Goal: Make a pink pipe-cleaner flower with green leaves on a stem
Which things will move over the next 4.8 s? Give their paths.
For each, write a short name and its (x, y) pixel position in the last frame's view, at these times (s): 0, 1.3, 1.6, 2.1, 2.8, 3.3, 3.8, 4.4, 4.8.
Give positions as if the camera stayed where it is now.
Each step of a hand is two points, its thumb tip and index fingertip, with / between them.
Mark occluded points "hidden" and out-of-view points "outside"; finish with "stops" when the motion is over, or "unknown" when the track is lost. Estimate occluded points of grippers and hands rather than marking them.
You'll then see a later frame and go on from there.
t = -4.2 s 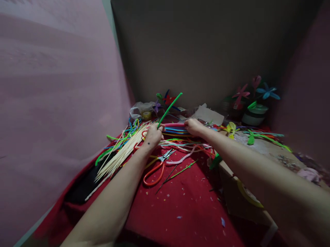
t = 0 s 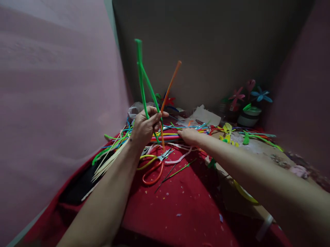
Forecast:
green pipe cleaner: (151, 89) (168, 106) (175, 128) (215, 134) (250, 147) (250, 148) (245, 147) (222, 150) (233, 143)
green pipe cleaner: (144, 102) (180, 118) (175, 131) (215, 136) (250, 148) (250, 149) (245, 147) (222, 151) (233, 144)
orange pipe cleaner: (167, 97) (175, 127) (184, 132) hidden hidden hidden hidden hidden hidden
left hand: (163, 114)/(158, 116) (151, 117)/(157, 116) (165, 130)/(170, 127) (199, 145)/(197, 146) (227, 163)/(219, 156) (223, 156)/(214, 159) (212, 155)/(205, 156) (212, 153)/(206, 152) (232, 157)/(227, 159)
right hand: (180, 137)/(178, 136) (189, 121)/(189, 118) (182, 134)/(182, 126) (214, 135)/(210, 139) (245, 147)/(234, 150) (265, 145)/(245, 149) (265, 145)/(244, 144) (230, 151)/(226, 156) (236, 138)/(233, 142)

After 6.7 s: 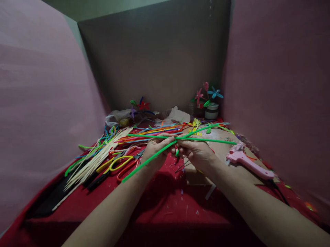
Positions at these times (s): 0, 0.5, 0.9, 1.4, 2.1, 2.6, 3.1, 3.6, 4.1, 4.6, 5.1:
green pipe cleaner: (176, 140) (174, 145) (173, 151) (174, 150) (174, 150) (173, 151) (174, 147) (173, 149) (169, 145) (169, 160) (170, 151)
green pipe cleaner: (176, 139) (174, 145) (173, 151) (174, 150) (174, 150) (173, 151) (174, 147) (173, 150) (169, 145) (170, 161) (170, 151)
left hand: (175, 139)/(177, 137) (174, 144)/(174, 145) (174, 149)/(173, 149) (176, 149)/(176, 150) (174, 151)/(177, 144) (175, 151)/(174, 146) (177, 148)/(174, 147) (176, 148)/(175, 150) (169, 145)/(169, 145) (170, 159)/(168, 156) (169, 153)/(172, 147)
right hand: (179, 140)/(177, 142) (176, 146)/(175, 146) (172, 151)/(172, 152) (173, 153)/(173, 153) (173, 152)/(171, 155) (171, 153)/(170, 159) (173, 141)/(171, 151) (171, 143)/(168, 146) (172, 147)/(172, 145) (171, 164)/(169, 163) (167, 152)/(175, 160)

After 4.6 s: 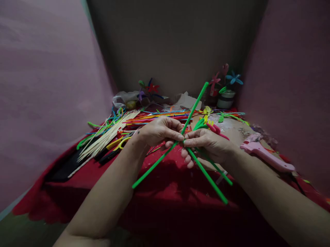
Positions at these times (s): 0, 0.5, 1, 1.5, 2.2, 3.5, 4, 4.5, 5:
green pipe cleaner: (183, 141) (184, 132) (193, 123) (193, 132) (182, 124) (173, 123) (179, 125) (178, 126) (180, 123)
green pipe cleaner: (184, 142) (184, 132) (193, 123) (193, 132) (182, 124) (173, 123) (179, 125) (178, 126) (180, 123)
left hand: (185, 139)/(182, 137) (184, 133)/(186, 129) (189, 127)/(189, 126) (190, 130)/(195, 132) (174, 107)/(170, 116) (176, 114)/(170, 121) (182, 119)/(176, 124) (182, 120)/(173, 125) (180, 115)/(172, 124)
right hand: (186, 144)/(183, 144) (182, 132)/(189, 141) (191, 123)/(202, 132) (182, 143)/(180, 148) (182, 125)/(179, 128) (182, 148)/(177, 151) (179, 126)/(178, 127) (177, 127)/(177, 132) (182, 124)/(180, 126)

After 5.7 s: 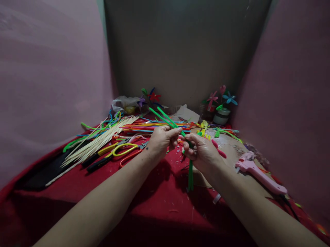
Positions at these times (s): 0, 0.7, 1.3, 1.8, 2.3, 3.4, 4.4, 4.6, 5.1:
green pipe cleaner: (184, 134) (188, 135) (185, 139) (188, 144) (190, 147) (201, 149) (202, 156) (206, 153) (203, 156)
green pipe cleaner: (184, 134) (188, 135) (185, 139) (188, 144) (190, 147) (201, 149) (202, 156) (206, 153) (203, 156)
left hand: (184, 129)/(178, 135) (186, 134)/(190, 134) (185, 140)/(185, 138) (184, 147)/(187, 147) (192, 149)/(184, 154) (207, 151)/(198, 158) (205, 163)/(204, 162) (209, 157)/(199, 159) (203, 155)/(194, 162)
right hand: (186, 137)/(187, 140) (190, 139)/(189, 139) (188, 142)/(189, 143) (192, 148)/(198, 150) (199, 158)/(192, 166) (209, 158)/(200, 165) (206, 158)/(207, 172) (210, 159)/(207, 170) (206, 161)/(203, 172)

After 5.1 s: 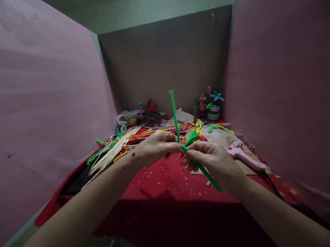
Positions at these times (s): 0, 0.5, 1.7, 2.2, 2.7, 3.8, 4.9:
green pipe cleaner: (184, 148) (181, 144) (178, 153) (182, 154) (183, 155) (176, 146) (172, 142)
green pipe cleaner: (184, 148) (181, 144) (180, 153) (185, 153) (184, 155) (177, 146) (173, 142)
left hand: (183, 148)/(179, 154) (181, 143)/(177, 145) (173, 139)/(174, 141) (175, 140)/(175, 143) (175, 135)/(174, 136) (173, 132)/(170, 137) (164, 128)/(162, 133)
right hand: (185, 151)/(185, 159) (185, 144)/(183, 149) (173, 140)/(174, 145) (174, 140)/(175, 146) (174, 142)/(173, 144) (175, 150)/(175, 152) (175, 150)/(177, 154)

